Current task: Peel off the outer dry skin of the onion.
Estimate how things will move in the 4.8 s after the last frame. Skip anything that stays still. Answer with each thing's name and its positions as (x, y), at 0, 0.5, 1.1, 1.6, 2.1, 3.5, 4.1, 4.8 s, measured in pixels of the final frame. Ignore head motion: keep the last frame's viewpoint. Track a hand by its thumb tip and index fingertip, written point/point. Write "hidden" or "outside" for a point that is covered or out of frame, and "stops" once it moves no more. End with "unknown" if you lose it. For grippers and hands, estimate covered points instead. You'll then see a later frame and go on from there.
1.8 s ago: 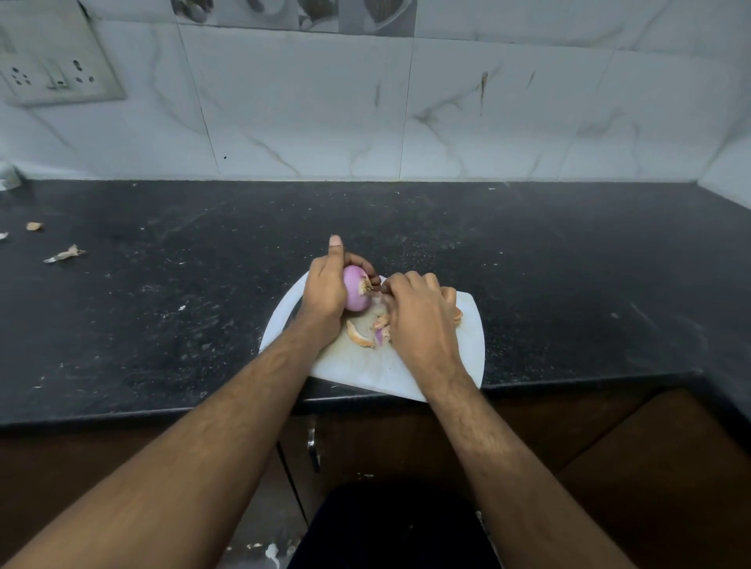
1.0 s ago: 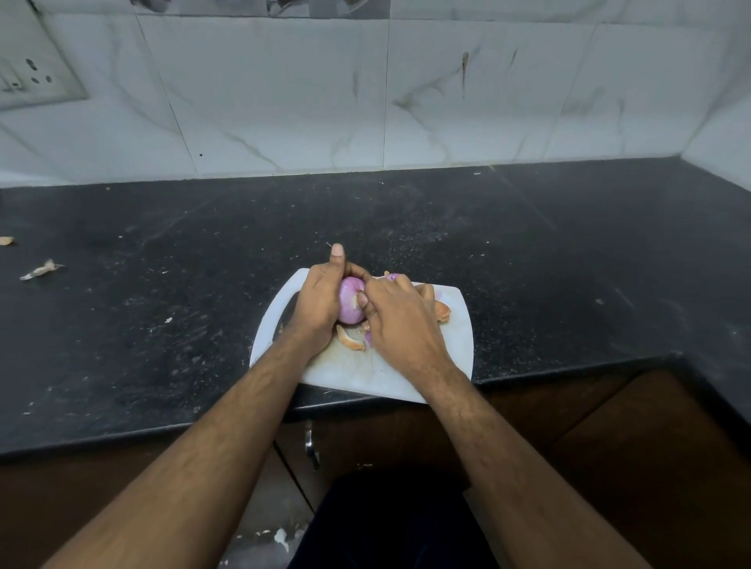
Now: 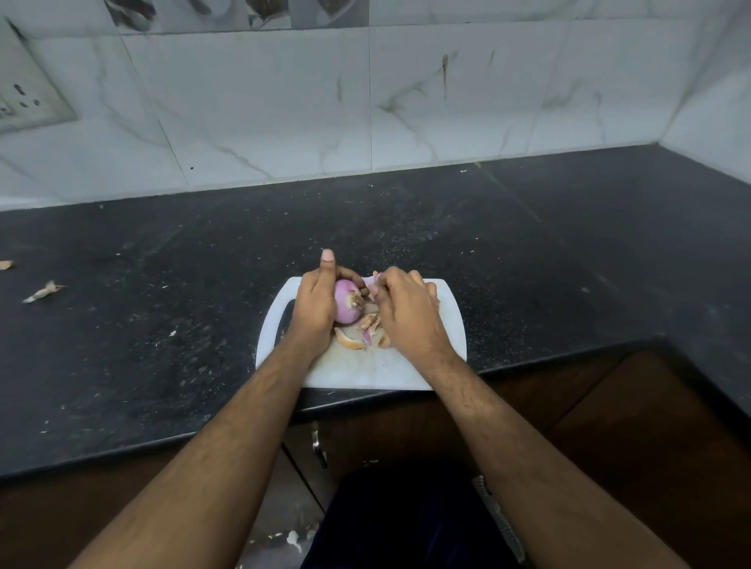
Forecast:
left hand: (329, 249)/(363, 287) (326, 251)/(357, 287) (319, 246)/(356, 278) (359, 318)/(355, 278) (358, 312)/(344, 281) (350, 328)/(344, 288) (352, 331)/(348, 290) (346, 328)/(338, 289)
right hand: (379, 285)/(379, 292) (359, 302)/(361, 298) (367, 330)/(374, 310) (370, 293)/(373, 297) (364, 303)/(371, 299) (351, 297)/(362, 293) (363, 302)/(368, 309) (351, 299)/(359, 298)

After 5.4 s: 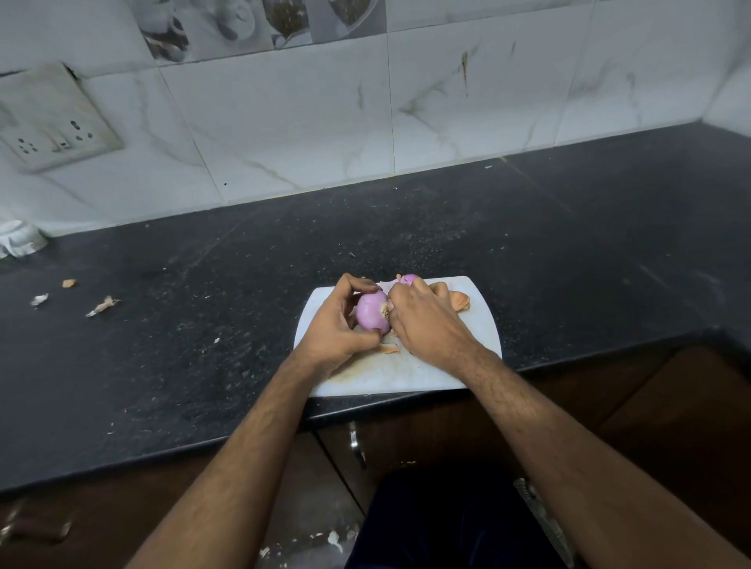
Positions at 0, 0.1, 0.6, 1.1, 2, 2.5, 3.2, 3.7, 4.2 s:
left hand: (381, 339)/(374, 296) (381, 343)/(372, 299) (375, 325)/(363, 286) (373, 319)/(370, 287) (384, 329)/(370, 291) (381, 341)/(370, 296) (382, 321)/(364, 288) (382, 328)/(368, 298) (371, 325)/(369, 300)
right hand: (394, 304)/(399, 307) (392, 303)/(397, 307) (401, 297)/(397, 311) (382, 302)/(385, 294) (392, 312)/(402, 314) (388, 314)/(393, 315) (398, 296)/(394, 289) (394, 308)/(395, 313) (400, 307)/(391, 308)

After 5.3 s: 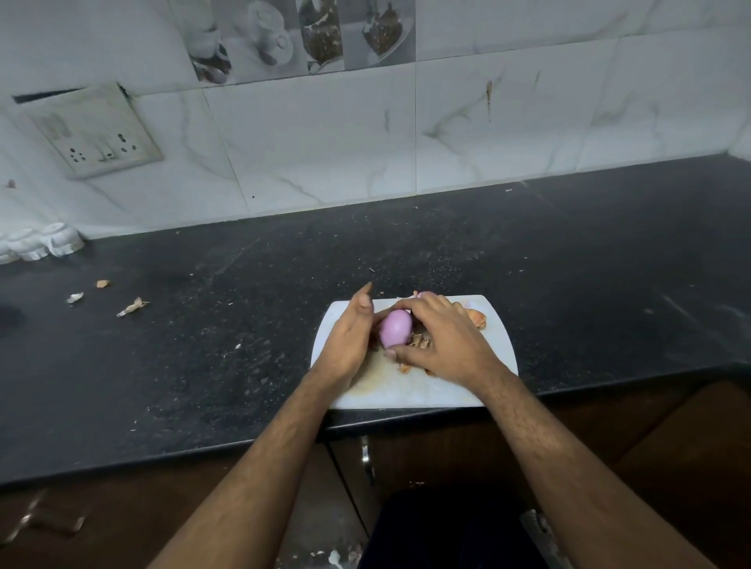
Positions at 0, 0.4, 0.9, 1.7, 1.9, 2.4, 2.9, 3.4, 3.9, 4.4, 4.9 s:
left hand: (373, 292)/(374, 284) (401, 339)/(386, 297) (407, 342)/(395, 306) (408, 342)/(401, 308) (401, 333)/(400, 304) (401, 325)/(396, 300) (413, 339)/(399, 301) (407, 333)/(402, 301) (407, 326)/(408, 299) (403, 330)/(401, 300) (408, 323)/(408, 299)
right hand: (385, 353)/(396, 306) (394, 332)/(404, 305) (409, 313)/(409, 300) (422, 317)/(413, 316) (416, 318)/(411, 320) (425, 307)/(415, 313) (413, 313)/(412, 313) (420, 316)/(413, 316) (430, 307)/(420, 310) (412, 311)/(412, 311) (414, 308)/(415, 316)

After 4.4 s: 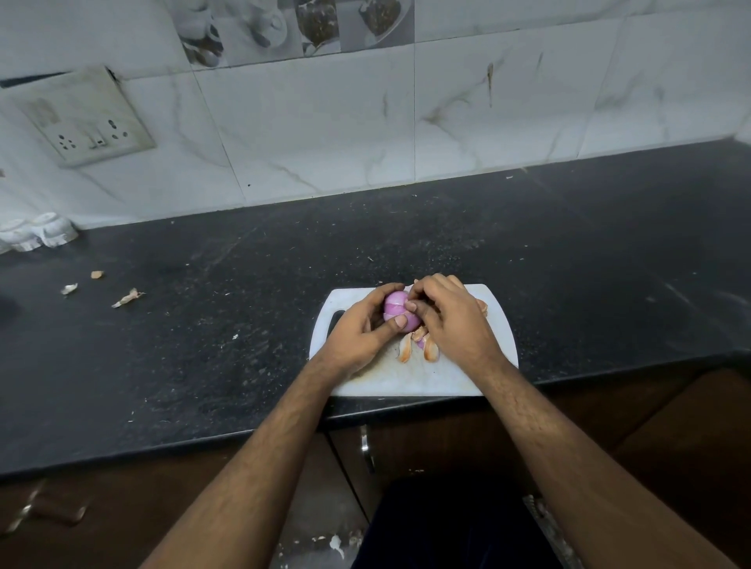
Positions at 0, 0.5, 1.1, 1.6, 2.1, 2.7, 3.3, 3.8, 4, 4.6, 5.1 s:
left hand: (402, 320)/(400, 289) (407, 313)/(407, 288) (399, 309)/(403, 285) (416, 331)/(396, 293) (423, 336)/(397, 295) (423, 336)/(399, 301) (417, 330)/(396, 295) (411, 335)/(398, 299) (404, 337)/(398, 302) (410, 333)/(396, 296) (415, 329)/(397, 295)

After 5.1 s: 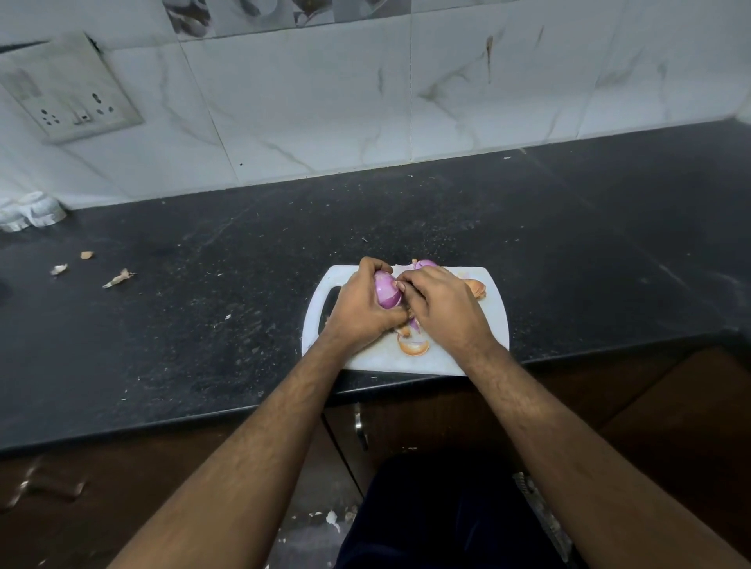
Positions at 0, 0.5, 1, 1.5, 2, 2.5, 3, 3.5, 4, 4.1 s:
left hand: (408, 309)/(391, 275) (410, 313)/(394, 279) (415, 312)/(385, 290) (429, 322)/(393, 294) (420, 321)/(396, 296) (422, 328)/(391, 287) (430, 317)/(398, 292) (426, 319)/(391, 287) (423, 315)/(390, 288) (422, 314)/(390, 288)
right hand: (404, 283)/(404, 282) (411, 286)/(407, 288) (414, 285)/(409, 297) (406, 283)/(405, 287) (412, 295)/(409, 296) (410, 273)/(406, 281) (404, 281)/(404, 294) (422, 278)/(405, 274) (407, 283)/(408, 288) (410, 282)/(408, 290)

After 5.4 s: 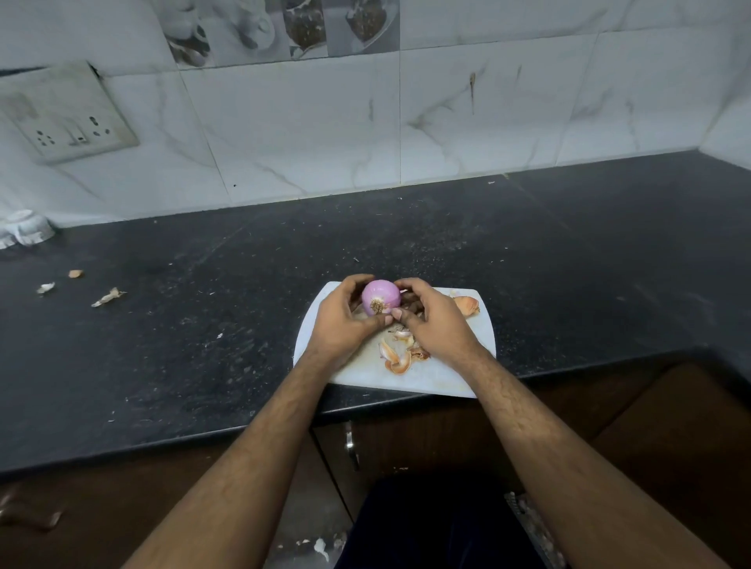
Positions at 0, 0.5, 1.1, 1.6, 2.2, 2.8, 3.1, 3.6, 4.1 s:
left hand: (395, 320)/(372, 283) (395, 318)/(383, 285) (395, 317)/(380, 290) (391, 321)/(373, 291) (392, 321)/(372, 295) (395, 322)/(369, 296) (395, 322)/(368, 297) (394, 320)/(371, 293) (378, 317)/(370, 278)
right hand: (393, 310)/(394, 283) (405, 298)/(401, 284) (401, 304)/(398, 295) (405, 304)/(403, 306) (393, 308)/(391, 307) (412, 303)/(403, 300) (416, 303)/(397, 292) (420, 292)/(413, 290) (384, 312)/(397, 288)

